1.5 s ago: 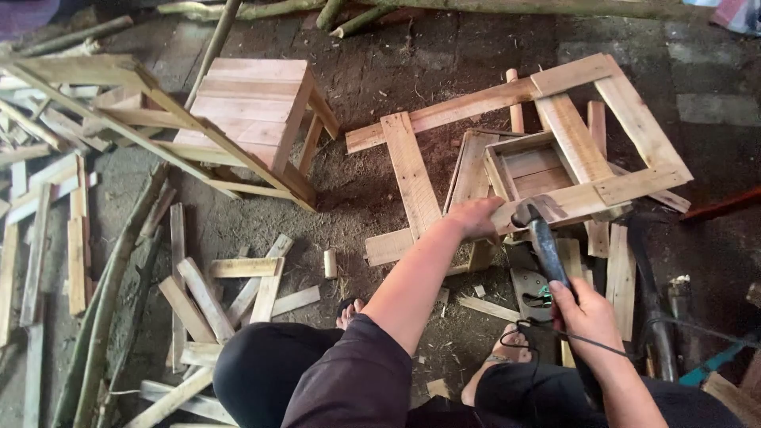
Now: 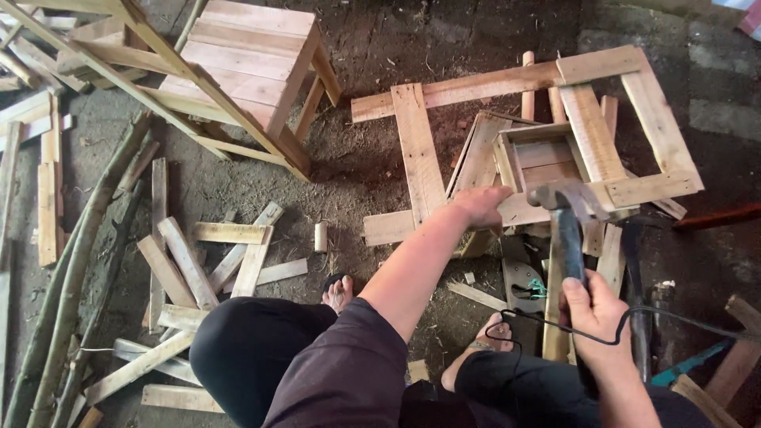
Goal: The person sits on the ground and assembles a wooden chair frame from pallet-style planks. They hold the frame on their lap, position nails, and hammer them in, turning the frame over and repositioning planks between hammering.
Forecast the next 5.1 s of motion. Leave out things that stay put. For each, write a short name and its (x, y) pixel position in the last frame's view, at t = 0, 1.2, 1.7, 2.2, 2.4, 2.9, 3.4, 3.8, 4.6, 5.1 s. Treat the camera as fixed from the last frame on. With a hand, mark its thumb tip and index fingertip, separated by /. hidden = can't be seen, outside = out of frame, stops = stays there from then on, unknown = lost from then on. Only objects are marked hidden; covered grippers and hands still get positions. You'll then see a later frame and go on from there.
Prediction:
claw hammer with dark handle: (570, 247) (566, 242) (545, 249) (547, 242) (554, 244) (540, 245) (543, 246) (543, 248) (539, 248) (544, 243)
left hand: (499, 231)/(510, 206) (497, 233)/(509, 201) (511, 227)/(510, 208) (497, 236)/(501, 205) (498, 239)/(508, 202) (497, 232)/(505, 200) (499, 230)/(500, 204) (494, 242)/(502, 206) (487, 239)/(500, 201) (488, 214)/(494, 197)
right hand: (570, 284)/(565, 282) (566, 279)/(561, 278) (555, 277)/(553, 295) (551, 269)/(548, 282) (557, 271)/(556, 281) (546, 270)/(544, 291) (548, 274)/(545, 284) (542, 277)/(539, 286) (536, 276)/(535, 281) (525, 277)/(533, 271)

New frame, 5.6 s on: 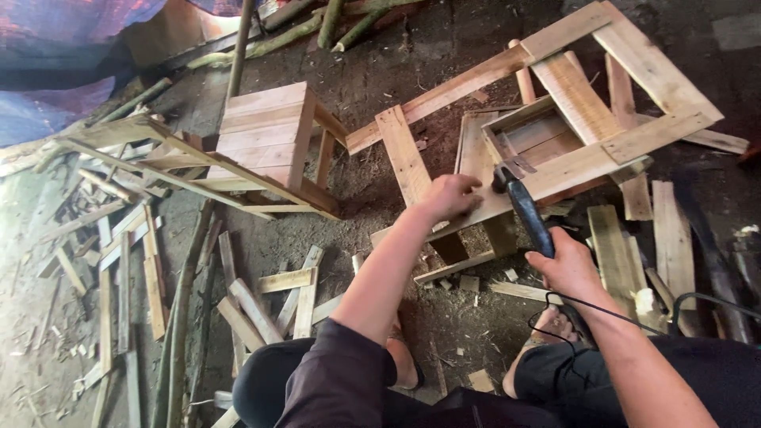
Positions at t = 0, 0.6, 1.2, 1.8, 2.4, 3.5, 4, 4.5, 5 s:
claw hammer with dark handle: (529, 216) (527, 216) (521, 214) (554, 227) (558, 224) (621, 357) (572, 413) hidden hidden
wooden plank chair frame: (523, 133) (522, 135) (525, 136) (522, 135) (527, 133) (511, 141) (504, 139) (502, 136) (515, 130)
left hand: (483, 203)/(480, 190) (434, 225)/(401, 209) (433, 220)/(417, 178) (442, 238)/(424, 187) (448, 235)/(432, 190) (431, 211)/(418, 183) (429, 213)/(415, 182) (430, 218)/(415, 190) (437, 225)/(423, 195)
right hand: (529, 261)/(539, 252) (530, 259)/(542, 258) (522, 256)/(533, 242) (554, 250)/(539, 232) (558, 274)/(554, 235) (618, 392)/(614, 355) outside/(575, 422) (538, 325)/(540, 326) (532, 277)/(544, 293)

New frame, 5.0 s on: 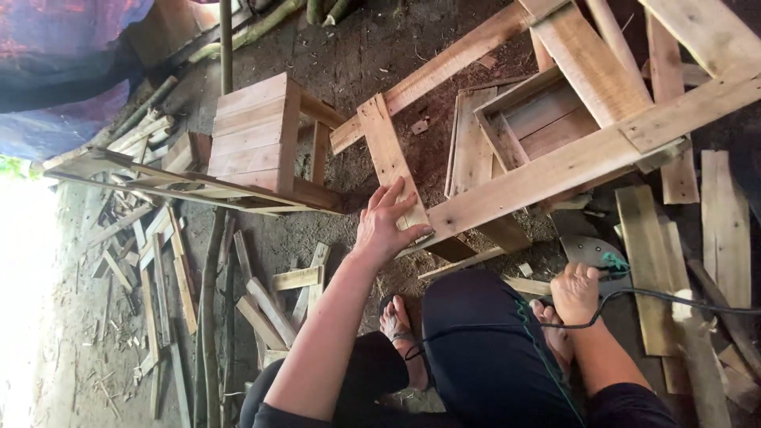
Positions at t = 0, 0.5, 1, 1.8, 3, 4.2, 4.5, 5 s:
wooden plank chair frame: (523, 113) (528, 106) (520, 111) (517, 112) (517, 108) (533, 108) stops
left hand: (433, 233)/(418, 197) (438, 229)/(425, 194) (438, 230)/(436, 209) (425, 221)/(439, 198) (442, 229)/(432, 212) (414, 252)/(396, 195) (417, 243)/(405, 199) (415, 244)/(412, 225)
right hand: (561, 269)/(574, 288) (583, 264)/(593, 239) (488, 199)/(482, 192) (474, 244)/(473, 242) (464, 249)/(464, 246) (451, 193)/(457, 189) stops

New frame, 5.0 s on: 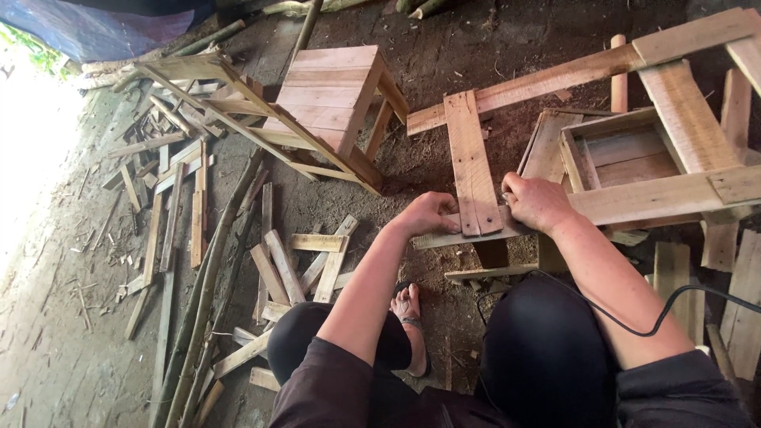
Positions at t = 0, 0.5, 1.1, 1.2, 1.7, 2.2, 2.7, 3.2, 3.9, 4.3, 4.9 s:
wooden plank chair frame: (612, 137) (615, 139) (614, 140) (620, 143) (620, 143) (611, 136) (597, 140) (549, 149) (525, 154) (530, 153) (523, 157)
left hand: (460, 236)/(459, 219) (453, 256)/(452, 217) (450, 257)/(451, 227) (450, 241)/(452, 216) (432, 254)/(431, 234) (436, 249)/(436, 231) (435, 250)/(440, 226) (427, 251)/(420, 214) (406, 261)/(410, 244) (414, 262)/(412, 225) (410, 261)/(408, 247)
right hand: (507, 196)/(509, 195) (505, 194)/(508, 194) (507, 194)/(510, 193) (508, 194)/(512, 194) (514, 192)/(516, 192) (515, 191)/(519, 190) (522, 191)/(526, 185) (526, 175)/(528, 166) (504, 187)/(509, 180) (513, 187)/(516, 180) (515, 188)/(519, 181)

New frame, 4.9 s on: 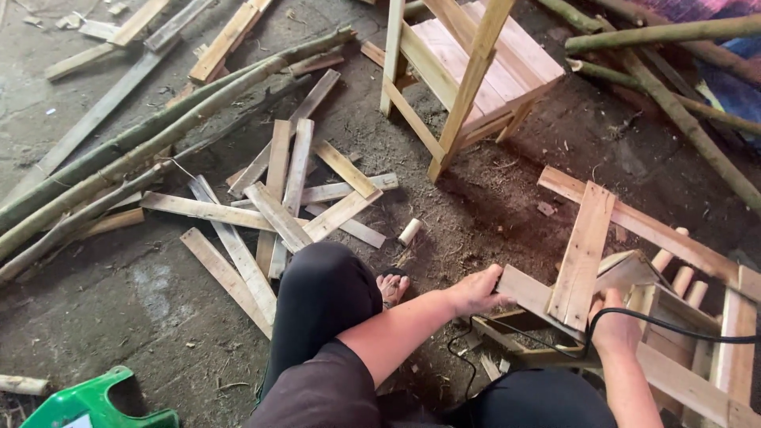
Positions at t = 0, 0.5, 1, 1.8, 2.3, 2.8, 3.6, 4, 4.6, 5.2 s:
wooden plank chair frame: (672, 309) (670, 309) (674, 312) (670, 305) (683, 314) (729, 336) (693, 323) (690, 327) (688, 326) (686, 320)
left hand: (513, 303)/(504, 281) (515, 298)/(501, 284) (515, 302)/(505, 267) (514, 292)/(507, 284) (518, 288)/(508, 269) (567, 340)/(599, 306) (554, 316)/(571, 291) (572, 305)/(567, 294) (578, 304)/(580, 297) (553, 307)/(585, 297)
right hand: (599, 302)/(603, 298) (603, 302)/(603, 300) (600, 301)/(604, 301) (598, 298)/(600, 299) (600, 293)/(602, 294) (611, 295)/(616, 292) (666, 362)/(663, 358) (574, 361)/(575, 360) (566, 331)/(562, 323) (570, 318)/(573, 317)

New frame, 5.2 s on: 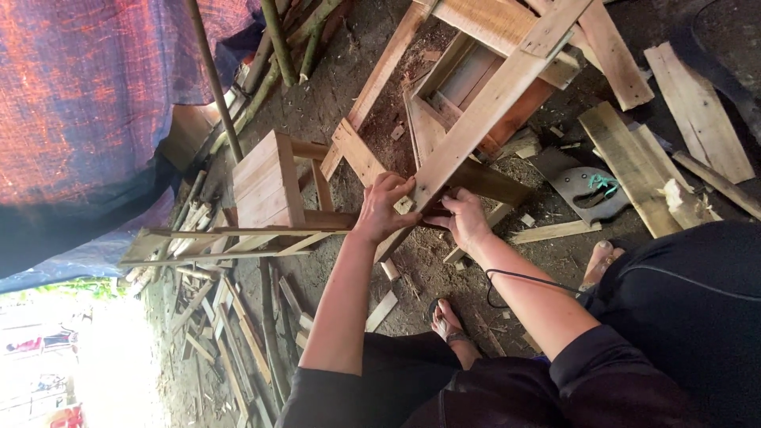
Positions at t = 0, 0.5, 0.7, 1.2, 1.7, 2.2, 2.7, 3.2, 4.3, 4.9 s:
left hand: (420, 217)/(418, 182) (417, 216)/(413, 179) (418, 217)/(407, 180) (419, 217)/(351, 174) (408, 229)/(388, 179) (408, 230)/(388, 178) (411, 230)/(391, 178) (418, 229)/(393, 181) (407, 238)/(387, 183) (397, 232)/(379, 177)
right hand: (442, 195)/(442, 191) (442, 197)/(441, 194) (438, 199)/(439, 194) (437, 198)/(440, 195) (438, 197)/(438, 195) (443, 196)/(441, 193) (427, 219)/(431, 208) (416, 226)/(413, 213) (428, 200)/(427, 198) (428, 195)/(435, 205)

